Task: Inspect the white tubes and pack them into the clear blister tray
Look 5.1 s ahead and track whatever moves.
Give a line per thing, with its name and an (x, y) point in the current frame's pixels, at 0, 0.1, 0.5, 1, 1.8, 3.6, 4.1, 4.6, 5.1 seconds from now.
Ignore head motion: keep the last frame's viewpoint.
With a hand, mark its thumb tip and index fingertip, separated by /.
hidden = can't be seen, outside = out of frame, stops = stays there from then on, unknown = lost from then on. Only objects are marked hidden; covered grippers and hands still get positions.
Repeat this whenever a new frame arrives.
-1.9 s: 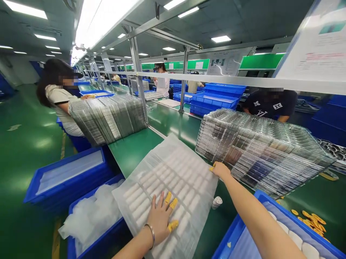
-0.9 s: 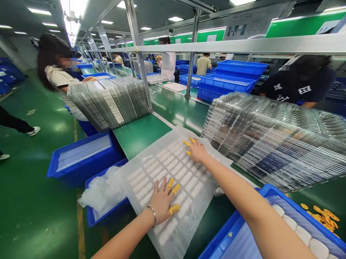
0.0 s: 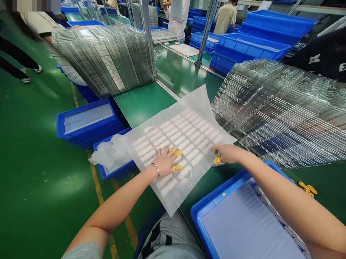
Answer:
translucent white foam sheet: (176, 145) (176, 146) (176, 147) (175, 147) (181, 151) (182, 150) (179, 149) (177, 148) (180, 145)
left hand: (181, 168)/(180, 153) (181, 168)/(180, 153) (179, 171)/(180, 156) (179, 171)/(180, 155) (179, 168)/(180, 155) (161, 111)/(159, 110) (153, 114)/(146, 99) (145, 162)/(140, 158) (163, 143)/(156, 130)
right hand: (214, 157)/(215, 154) (213, 163)/(214, 158) (228, 161)/(228, 156) (228, 154)/(230, 151) (201, 126)/(204, 121) (201, 173)/(204, 176) (187, 136)/(182, 126) (186, 130)/(185, 122) (295, 114)/(313, 100)

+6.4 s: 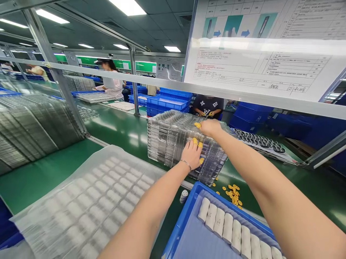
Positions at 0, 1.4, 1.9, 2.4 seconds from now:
clear plastic blister tray: (190, 124) (190, 126) (195, 120) (163, 140)
left hand: (202, 158)/(200, 143) (185, 148)/(182, 136) (183, 151)/(180, 135) (166, 149)/(166, 144)
right hand: (198, 129)/(203, 128) (173, 127)/(177, 125) (177, 113)/(180, 112) (189, 156)/(192, 154)

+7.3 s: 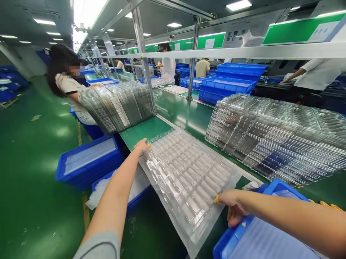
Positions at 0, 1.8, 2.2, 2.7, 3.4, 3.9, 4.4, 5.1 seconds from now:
clear plastic blister tray: (185, 175) (176, 167) stops
shallow blue plastic tray: (268, 230) outside outside outside outside stops
left hand: (151, 142)/(148, 140) (262, 241)/(250, 214) (268, 246)/(244, 207) (259, 250)/(243, 214) outside outside outside unknown

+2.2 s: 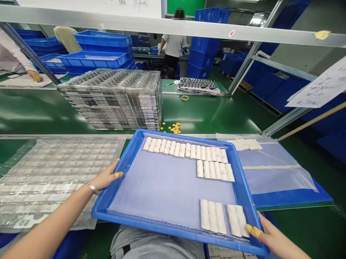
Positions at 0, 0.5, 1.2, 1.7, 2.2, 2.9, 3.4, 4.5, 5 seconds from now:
white tube with logo: (200, 169) (200, 169) (200, 169) (200, 169) (197, 169) (167, 171) (166, 175) (167, 180) (167, 180)
white tube with logo: (207, 170) (207, 170) hidden hidden (203, 168) (175, 176) (182, 175) (180, 183) (180, 184)
left hand: (126, 171)/(125, 159) (123, 177)/(122, 164) (150, 187)/(149, 162) (164, 189)/(167, 167) (177, 190)/(180, 169) (169, 174)/(175, 161) (167, 174)/(168, 157) (163, 191)/(168, 159) (163, 191)/(168, 157)

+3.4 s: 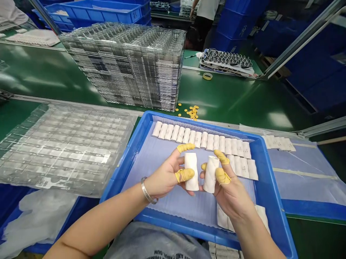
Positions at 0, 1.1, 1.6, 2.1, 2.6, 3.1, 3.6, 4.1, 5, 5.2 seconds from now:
white tube with logo: (191, 171) (198, 182) (197, 180) (195, 181) (195, 177) (196, 175) (195, 179) (196, 183) (195, 176) (195, 176)
white tube with logo: (211, 174) (214, 188) (212, 187) (210, 184) (210, 182) (209, 181) (213, 181) (218, 181) (209, 178) (208, 177)
left hand: (197, 173)/(195, 149) (194, 196)/(201, 154) (194, 197)/(200, 151) (195, 199)/(196, 156) (195, 183)/(197, 153) (193, 184)/(196, 152) (196, 195)/(196, 157) (195, 200)/(199, 163) (194, 186)/(197, 151) (193, 186)/(197, 152)
right hand: (216, 165)/(214, 151) (223, 186)/(219, 160) (221, 185)/(216, 160) (218, 183)/(211, 157) (216, 182)/(211, 156) (220, 182)/(215, 156) (221, 187)/(219, 157) (225, 183)/(223, 155) (218, 179)/(214, 155) (216, 182)/(213, 154)

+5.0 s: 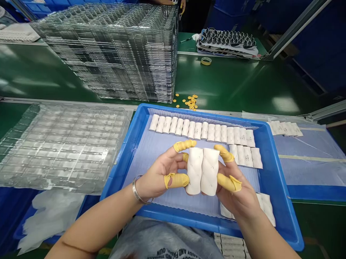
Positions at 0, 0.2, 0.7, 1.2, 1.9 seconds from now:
left hand: (193, 182)/(196, 143) (192, 182)/(194, 144) (190, 175)/(193, 139) (190, 174)/(194, 142) (192, 179)/(194, 144)
right hand: (220, 173)/(215, 146) (218, 177)/(214, 145) (217, 171)/(217, 144) (214, 174)/(212, 145) (211, 178)/(209, 149)

